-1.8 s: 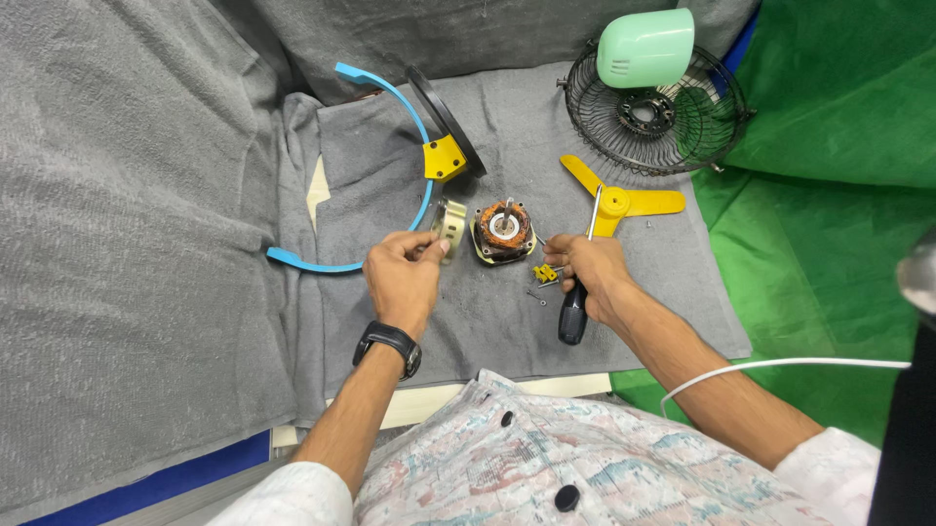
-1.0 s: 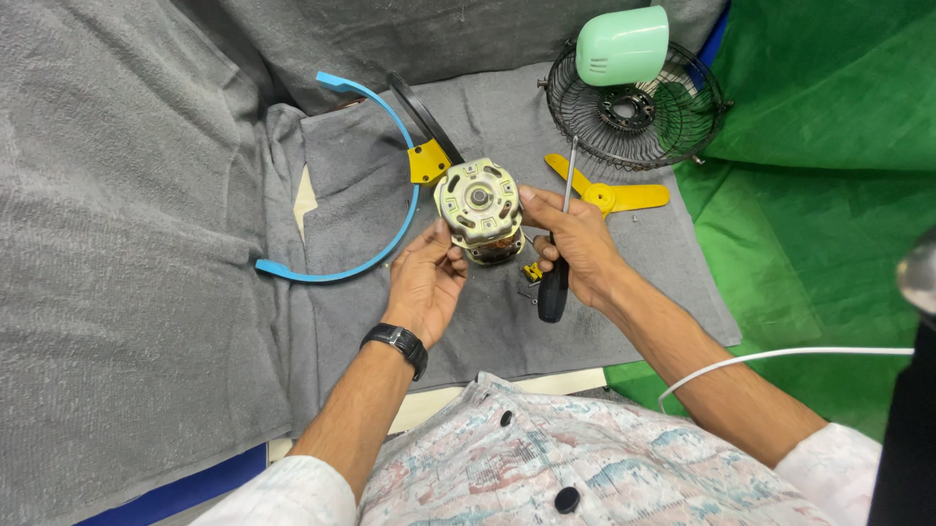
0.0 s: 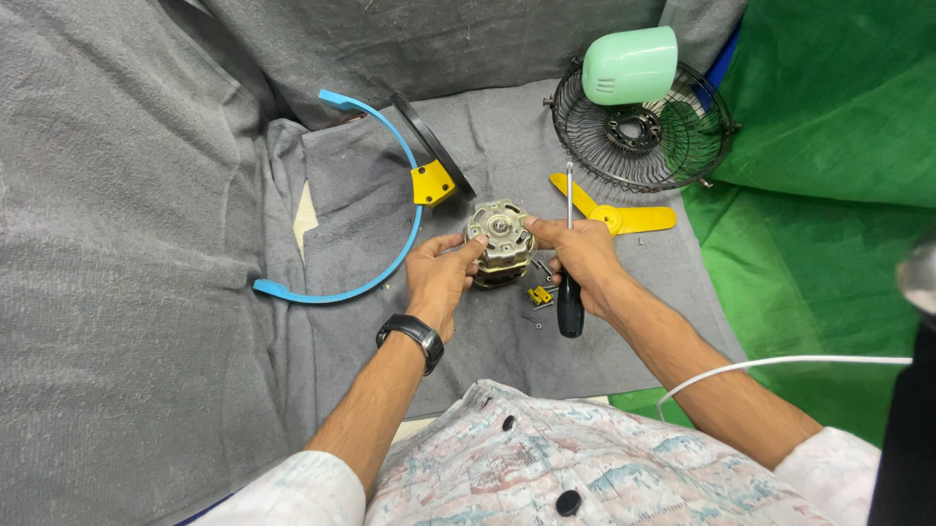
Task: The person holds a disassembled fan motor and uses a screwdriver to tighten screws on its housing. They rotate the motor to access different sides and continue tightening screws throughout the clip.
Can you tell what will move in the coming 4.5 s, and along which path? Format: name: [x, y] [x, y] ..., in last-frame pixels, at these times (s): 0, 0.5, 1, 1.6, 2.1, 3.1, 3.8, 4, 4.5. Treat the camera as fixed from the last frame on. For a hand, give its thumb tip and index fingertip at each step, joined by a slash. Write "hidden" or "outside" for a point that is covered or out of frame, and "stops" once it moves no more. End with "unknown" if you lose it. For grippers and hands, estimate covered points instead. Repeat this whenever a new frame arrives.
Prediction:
metal motor end cover: [500, 231] [493, 247] [493, 247] [495, 245] [498, 252] [538, 257] [541, 262] [532, 259] [515, 248]
fan motor body: [500, 266] [500, 266] [500, 266] [484, 267] [481, 268] [505, 267] [514, 296] [510, 293] [510, 283]
black-handled screwdriver: [569, 275] [564, 292] [555, 296] [570, 335] stops
left hand: [485, 240]/[468, 240] [444, 267]/[451, 268] [462, 299]/[459, 300] [474, 297]/[451, 247] [473, 282]/[468, 252] [516, 261]/[509, 211] [517, 259]/[513, 223] [510, 257]/[506, 215] [474, 256]/[496, 244]
right hand: [530, 222]/[529, 239] [527, 240]/[528, 247] [556, 272]/[563, 280] [501, 290]/[515, 210] [499, 294]/[495, 213] [527, 273]/[524, 227] [533, 280]/[522, 230] [524, 282]/[517, 226] [497, 293]/[502, 223]

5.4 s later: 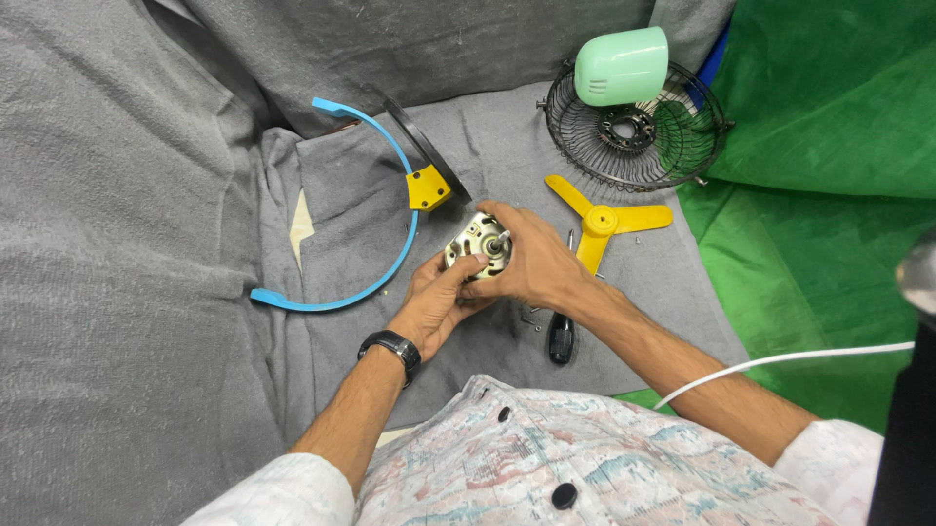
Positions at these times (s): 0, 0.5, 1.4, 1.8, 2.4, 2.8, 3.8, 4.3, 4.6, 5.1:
metal motor end cover: [481, 248] [483, 249] [451, 263] [451, 263] [450, 268] [456, 271] [447, 280] stops
fan motor body: [469, 266] [479, 274] [475, 247] [477, 252] [474, 261] [480, 266] [478, 273] stops
black-handled screwdriver: [562, 326] [562, 326] [562, 326] [562, 326] [562, 326] [562, 326] [562, 326] [562, 302] [533, 299] [557, 289]
left hand: [480, 258]/[483, 252] [471, 263]/[473, 246] [425, 278]/[434, 266] [456, 266]/[441, 251] [452, 282]/[446, 267] [454, 289]/[446, 272] [430, 274]/[427, 267] [424, 283]/[423, 278] [428, 287]/[427, 282] [431, 289]/[429, 284]
right hand: [468, 293]/[482, 201] [499, 248]/[487, 222] [466, 285]/[508, 240] [460, 284]/[514, 247] [453, 290]/[511, 253] [456, 308]/[514, 259] [558, 289]/[580, 292] [558, 294]/[579, 310] [548, 288]/[560, 292] [547, 289]/[560, 310]

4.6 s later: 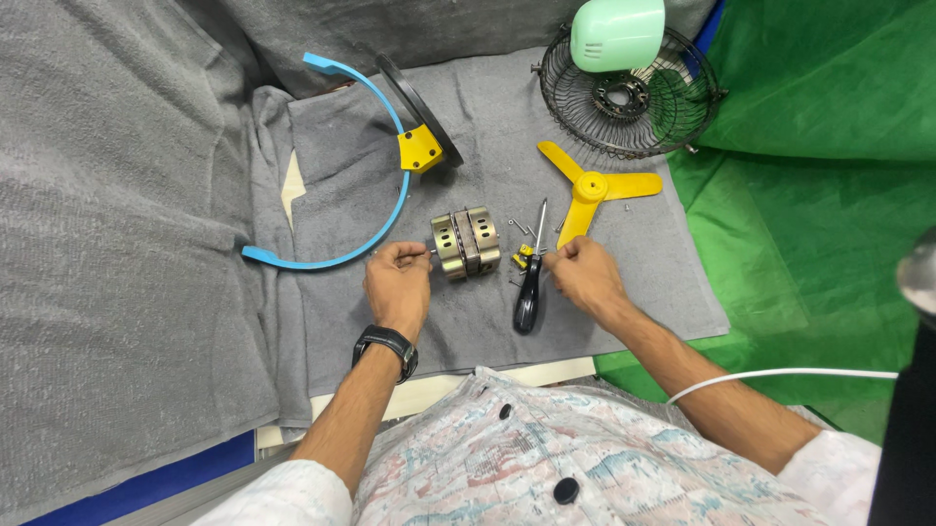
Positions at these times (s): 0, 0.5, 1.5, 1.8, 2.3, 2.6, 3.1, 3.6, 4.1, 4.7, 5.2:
black-handled screwdriver: [532, 272] [556, 262] [565, 261] [548, 273] [542, 275] [548, 268] [550, 274] [567, 284] [568, 287] [565, 277] [562, 277]
long metal screw: hidden [542, 257] [520, 254] [503, 277] [490, 286] [481, 287] [501, 289] [523, 290] [521, 286] [519, 268] [510, 278]
left hand: [425, 256]/[424, 251] [428, 259]/[426, 254] [492, 250]/[491, 251] [502, 261]/[502, 257] [487, 286]/[485, 286] [477, 284]/[473, 283] [498, 291]/[504, 284] [522, 289]/[523, 279] [521, 274]/[526, 270] [519, 260]/[521, 259] [505, 270]/[506, 267]
right hand: [548, 260]/[559, 265] [547, 262]/[559, 283] [529, 263]/[524, 261] [510, 280]/[513, 276] [504, 283]/[502, 281] [528, 287]/[531, 280] [536, 293]/[542, 295] [530, 284]/[527, 289] [533, 282]/[525, 283] [525, 269]/[519, 270] [523, 278]/[522, 275]

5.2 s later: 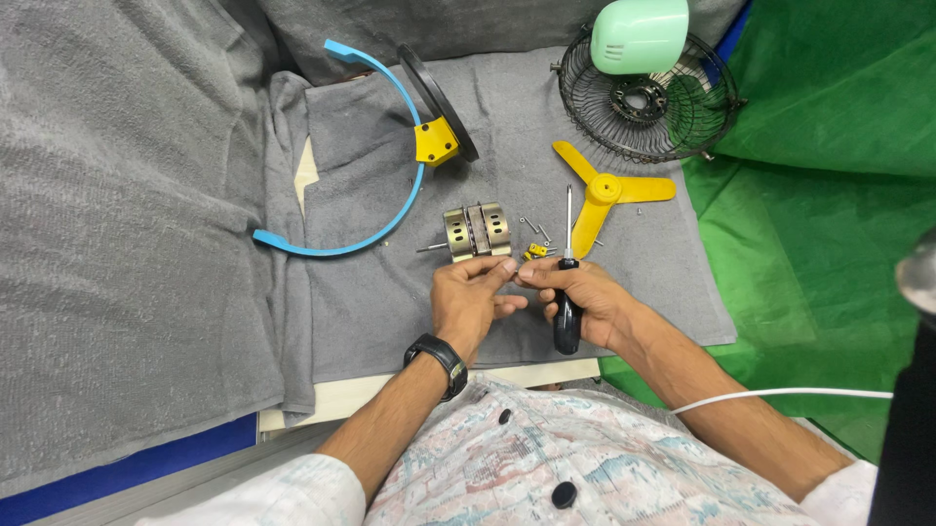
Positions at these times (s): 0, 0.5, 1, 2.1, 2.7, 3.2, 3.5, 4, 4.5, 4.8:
black-handled screwdriver: [567, 275] [563, 254] [541, 241] [527, 245] stops
long metal screw: [515, 273] [508, 256] [490, 253] [482, 255] [482, 259] [481, 257] [478, 258] [480, 257] stops
left hand: [510, 265]/[511, 262] [452, 253]/[454, 251] [463, 257]/[464, 258] [472, 266]/[470, 255] [471, 274]/[465, 261] [469, 266]/[461, 256] [466, 266]/[458, 256] [470, 265]/[462, 256] [477, 261]/[465, 252] [486, 254]/[467, 250]
right hand: [527, 274]/[527, 271] [522, 261]/[523, 257] [502, 253]/[505, 251] [498, 254]/[503, 259] [500, 257]/[503, 260] [495, 258]/[498, 260] [496, 258]/[497, 259] [496, 258]/[499, 261] [499, 257]/[502, 259] [503, 254]/[500, 255]

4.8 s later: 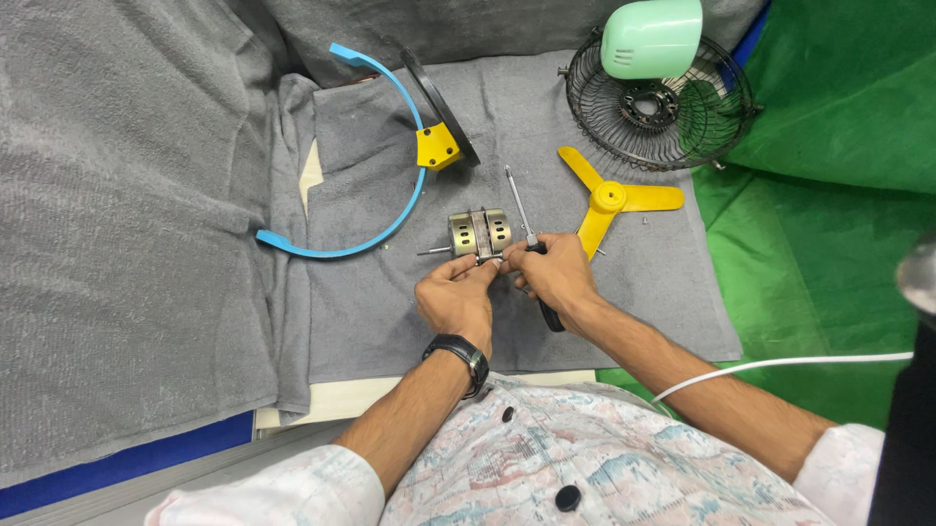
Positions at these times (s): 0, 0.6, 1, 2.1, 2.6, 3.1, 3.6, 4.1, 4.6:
black-handled screwdriver: [535, 250] [531, 253] [558, 264] [567, 265] stops
left hand: [493, 258]/[473, 253] [480, 259]/[461, 262] [472, 258]/[454, 256] [477, 261]/[460, 259] stops
right hand: [510, 258]/[507, 259] [510, 263]/[506, 268] [553, 288]/[550, 267] [571, 286]/[558, 254] [569, 280]/[555, 247] [570, 282]/[555, 251] [567, 281]/[566, 256] [562, 288]/[573, 256] [570, 290]/[577, 262]

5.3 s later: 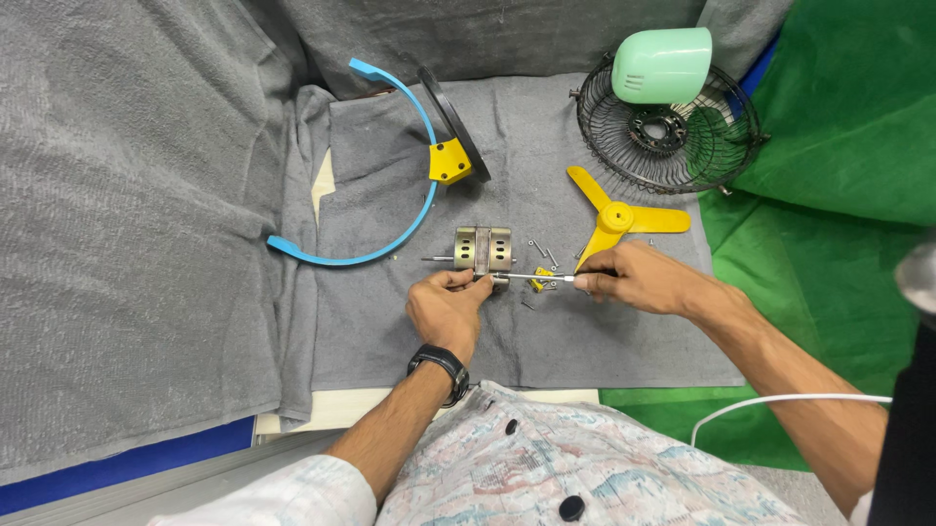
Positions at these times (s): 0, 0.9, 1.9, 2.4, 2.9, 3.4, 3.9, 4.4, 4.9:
right hand: [580, 288]/[586, 286] [574, 304]/[585, 279] [574, 295]/[584, 272] [581, 294]/[585, 277] [577, 291]/[580, 273] [583, 295]/[588, 280] [580, 312]/[596, 281] [578, 310]/[594, 281] [577, 300]/[581, 287]

